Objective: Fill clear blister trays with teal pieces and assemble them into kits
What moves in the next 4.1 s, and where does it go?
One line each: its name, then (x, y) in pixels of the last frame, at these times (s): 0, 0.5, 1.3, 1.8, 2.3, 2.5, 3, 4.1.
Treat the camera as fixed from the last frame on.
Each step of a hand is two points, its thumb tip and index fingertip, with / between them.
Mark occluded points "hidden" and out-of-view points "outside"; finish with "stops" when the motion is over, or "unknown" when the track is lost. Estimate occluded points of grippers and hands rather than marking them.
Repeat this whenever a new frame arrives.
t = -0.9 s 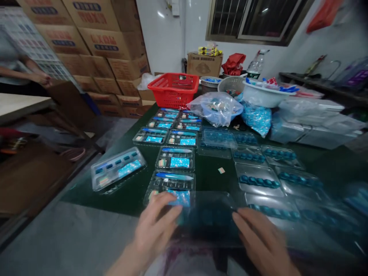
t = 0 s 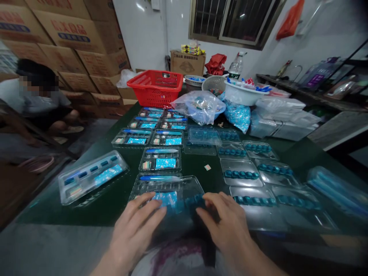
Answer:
blister tray with pen and blue stationery: (158, 192) (158, 192) (158, 192) (158, 192) (158, 192) (158, 192) (158, 197) (135, 200)
clear blister lid with teal pieces: (175, 203) (113, 181) (137, 203) (145, 179) (153, 195) (154, 194) (158, 194) (135, 197)
left hand: (154, 216)/(165, 210) (91, 203)/(90, 192) (114, 213)/(100, 192) (128, 202)/(64, 185) (137, 214)/(142, 183) (143, 216)/(148, 182) (146, 216)/(158, 181) (124, 219)/(128, 179)
right hand: (203, 208)/(203, 200) (214, 182)/(210, 173) (179, 203)/(172, 189) (176, 185)/(171, 175) (173, 185)/(170, 190) (173, 184)/(175, 192) (176, 181)/(179, 171) (181, 184)/(180, 177)

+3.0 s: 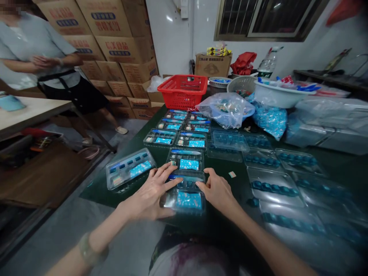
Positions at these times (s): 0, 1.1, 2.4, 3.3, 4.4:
blister tray with pen and blue stationery: (183, 195) (164, 195) (128, 168) stops
clear blister lid with teal pieces: (183, 192) (164, 192) (127, 165) stops
blister tray with pen and blue stationery: (186, 160) (186, 160) (199, 185) (196, 190) (196, 190)
clear blister lid with teal pieces: hidden hidden (231, 141) (203, 148) (161, 166)
left hand: (173, 211)/(184, 180) (154, 210)/(159, 174) (186, 194)/(194, 185) (190, 155)/(195, 152) (133, 170)/(152, 145)
right hand: (200, 182)/(203, 173) (206, 186)/(204, 179) (244, 153)/(241, 149) (215, 166)/(215, 169) (192, 158)/(190, 157)

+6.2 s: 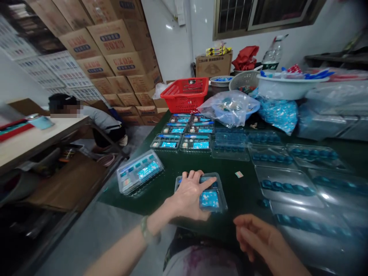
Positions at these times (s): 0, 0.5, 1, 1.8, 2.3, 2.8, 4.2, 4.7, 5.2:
blister tray with pen and blue stationery: (201, 195) (142, 168) (135, 170) (135, 170) (135, 170) (135, 170) hidden hidden hidden
clear blister lid with teal pieces: (201, 192) (142, 165) (134, 167) (134, 167) (134, 167) (134, 167) hidden hidden hidden
blister tray with pen and blue stationery: (195, 143) (195, 143) (195, 143) (195, 143) (196, 146) (206, 181) (138, 170) (134, 168) (134, 168)
clear blister lid with teal pieces: (230, 151) (230, 151) (229, 148) (186, 186) (154, 185) (201, 159) (138, 167) (133, 165) (133, 165)
blister tray with pen and blue stationery: (166, 143) (166, 143) (166, 143) (166, 143) (166, 143) (166, 143) (166, 143) (178, 152) (203, 180)
left hand: (207, 214)/(215, 177) (152, 170)/(150, 152) (189, 177)/(192, 160) (168, 192)/(177, 171) (118, 184)/(154, 161) (206, 167)/(205, 145) (151, 172)/(146, 149) (162, 180)/(159, 159) (208, 176)/(213, 166)
right hand: (241, 227)/(235, 226) (238, 223)/(233, 223) (236, 157)/(233, 158) (192, 213)/(193, 219) (207, 157)/(201, 155) (227, 206)/(218, 197) (208, 187)/(200, 183) (193, 165)/(188, 163) (236, 170)/(229, 165)

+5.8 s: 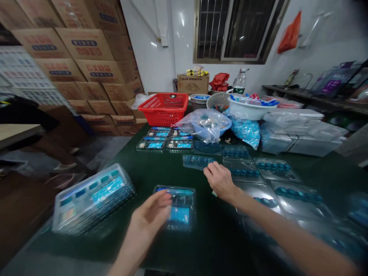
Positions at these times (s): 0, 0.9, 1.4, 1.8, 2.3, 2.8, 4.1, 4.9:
blister tray with pen and blue stationery: (174, 208) (174, 208) (177, 206) (177, 209) (155, 193) (91, 198) (91, 194) (91, 194)
clear blister lid with teal pieces: (200, 162) (177, 200) (179, 203) (179, 205) (155, 190) (90, 195) (90, 189) (90, 189)
blister tray with pen and blue stationery: (179, 145) (179, 145) (179, 145) (179, 145) (179, 145) (179, 145) (188, 214) (189, 215)
left hand: (167, 207)/(165, 191) (182, 227)/(184, 180) (188, 237)/(194, 191) (186, 243)/(192, 190) (151, 215)/(164, 172) (101, 206)/(105, 171) (173, 235)/(181, 219) (165, 239)/(175, 225)
right hand: (208, 173)/(206, 175) (210, 247)/(203, 235) (211, 246)/(204, 238) (211, 247)/(204, 239) (210, 253)/(205, 242) unknown

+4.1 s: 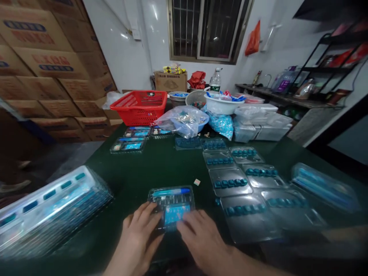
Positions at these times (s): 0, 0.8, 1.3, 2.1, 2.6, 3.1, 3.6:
small square eraser: (197, 182) (190, 186) (152, 222) hidden hidden hidden hidden
clear blister lid with teal pieces: (189, 143) (189, 143) (189, 143) (189, 143) (188, 142) (173, 156) (121, 221)
left hand: (157, 230)/(164, 213) (148, 235)/(157, 220) (139, 241)/(145, 225) unknown
right hand: (187, 229)/(180, 224) (189, 185)/(188, 188) (156, 214)/(153, 221) (173, 188)/(173, 188) (195, 152)/(193, 151) (183, 162)/(181, 165) (123, 270)/outside

